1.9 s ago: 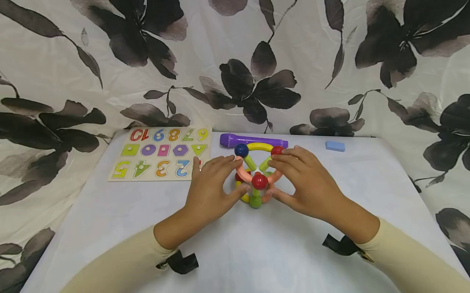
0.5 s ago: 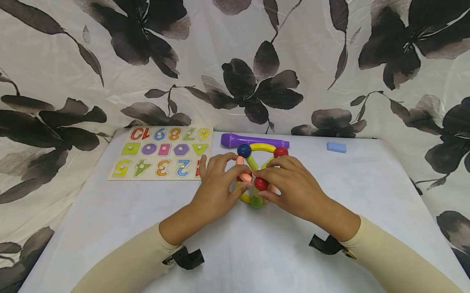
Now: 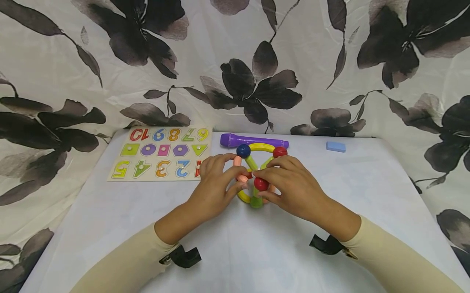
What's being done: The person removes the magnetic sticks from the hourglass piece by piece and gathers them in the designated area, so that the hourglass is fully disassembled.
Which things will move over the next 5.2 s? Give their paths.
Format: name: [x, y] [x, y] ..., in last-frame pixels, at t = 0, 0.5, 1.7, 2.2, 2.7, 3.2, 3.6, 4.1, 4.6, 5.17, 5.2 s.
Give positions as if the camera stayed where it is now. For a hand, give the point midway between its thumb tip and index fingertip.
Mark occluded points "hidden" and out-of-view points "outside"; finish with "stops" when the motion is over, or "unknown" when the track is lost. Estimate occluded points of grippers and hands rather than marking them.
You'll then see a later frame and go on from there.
pink curved magnetic stick: [238, 171] [234, 171] [172, 194] [153, 199] [148, 202] stops
red magnetic ball: [261, 183] [261, 183] [261, 184] [262, 184] [262, 183] [261, 184] [261, 184] [261, 184] [264, 184] [275, 182] [276, 181]
blue magnetic ball: [243, 151] [243, 151] [243, 151] [243, 151] [243, 151] [243, 151] [243, 151] [242, 153] [241, 154] [241, 161] [241, 162]
red magnetic ball: [280, 153] [280, 153] [280, 153] [280, 153] [280, 153] [280, 153] [280, 153] [280, 153] [277, 152] [272, 148] [272, 147]
left hand: [241, 181] [237, 181] [170, 193] [153, 198] [148, 203] [165, 189] [207, 163] [238, 153] [239, 154] [237, 160] [237, 160]
right hand: [250, 187] [250, 187] [250, 186] [251, 187] [252, 187] [251, 187] [251, 187] [252, 187] [255, 187] [267, 183] [268, 183]

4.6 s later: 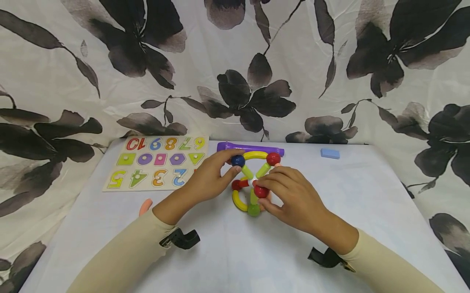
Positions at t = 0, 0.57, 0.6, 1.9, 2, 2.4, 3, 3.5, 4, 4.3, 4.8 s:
red magnetic ball: [261, 190] [272, 188] [272, 187] [279, 169] [278, 168] [277, 166] [277, 166] [278, 167] [280, 168] [283, 170] [291, 170]
short red magnetic stick: hidden [260, 184] [261, 184] [265, 175] stops
pink curved magnetic stick: hidden [278, 164] [278, 164] [268, 153] stops
yellow curved magnetic stick: [255, 155] [251, 155] [251, 155] [238, 163] [238, 164] [237, 165] [238, 172] stops
blue magnetic ball: [238, 161] [238, 167] [238, 168] [246, 181] stops
red magnetic ball: [273, 159] [268, 154] [268, 154] [249, 151] stops
left hand: [236, 161] [234, 166] [234, 167] [237, 184] [238, 185] [237, 183] [246, 152] [248, 153] [248, 154] [248, 153] [245, 151]
right hand: [252, 193] [263, 189] [264, 189] [278, 171] [278, 169] [272, 166] [266, 167] [267, 168] [269, 168] [271, 169] [280, 169]

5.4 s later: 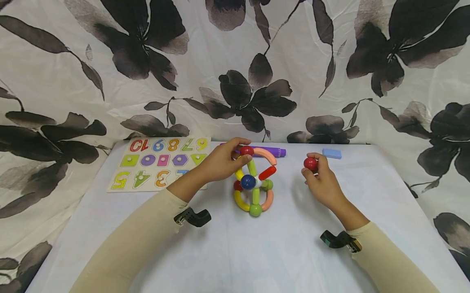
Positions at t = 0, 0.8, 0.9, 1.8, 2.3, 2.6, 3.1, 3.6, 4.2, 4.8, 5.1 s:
red magnetic ball: [311, 164] [305, 156] [302, 156] [296, 158] stops
short red magnetic stick: [267, 173] [267, 173] [267, 173] [267, 173] [267, 173] [267, 173] [268, 173] [268, 172] [269, 173] [287, 172] [300, 176]
right hand: [298, 161] [296, 155] [295, 155] [289, 157] [279, 157] [270, 169] [260, 176] [260, 176] [261, 177] [279, 174] [291, 177]

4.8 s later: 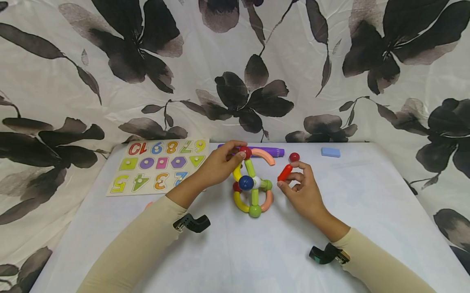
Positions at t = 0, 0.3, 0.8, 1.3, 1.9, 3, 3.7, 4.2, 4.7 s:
short red magnetic stick: [285, 173] [298, 176] [313, 185] [316, 195] [313, 202] stops
blue magnetic ball: [246, 183] [246, 183] [246, 183] [246, 183] [246, 183] [246, 183] [247, 183] [255, 181] [264, 178]
right hand: [277, 174] [289, 177] [304, 186] [308, 196] [304, 202] [247, 187] [242, 182] [247, 179] [256, 174]

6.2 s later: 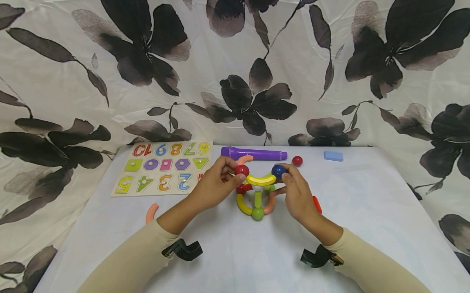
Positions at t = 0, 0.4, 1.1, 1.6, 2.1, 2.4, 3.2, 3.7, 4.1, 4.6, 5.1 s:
pink curved magnetic stick: [244, 159] [244, 160] [245, 159] [243, 157] [235, 158] [223, 173] [216, 209] [213, 216] [212, 215] [189, 211] [164, 212]
left hand: [235, 172] [230, 165] [234, 168] [234, 171] [230, 172] [219, 186] [212, 222] [212, 216] [211, 215] [188, 211] [164, 213]

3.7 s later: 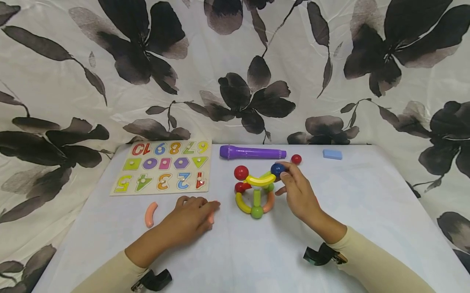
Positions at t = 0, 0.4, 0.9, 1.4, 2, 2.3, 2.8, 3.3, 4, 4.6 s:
pink curved magnetic stick: [211, 215] [211, 213] [188, 210] [162, 210] [156, 213] stops
red magnetic ball: [241, 173] [241, 173] [241, 173] [241, 173] [241, 173] [241, 173] [241, 173] [240, 173] [240, 162] [239, 163]
left hand: [211, 215] [210, 213] [187, 210] [163, 211] [156, 214] [160, 207] [195, 180] [235, 174] [237, 161] [250, 177]

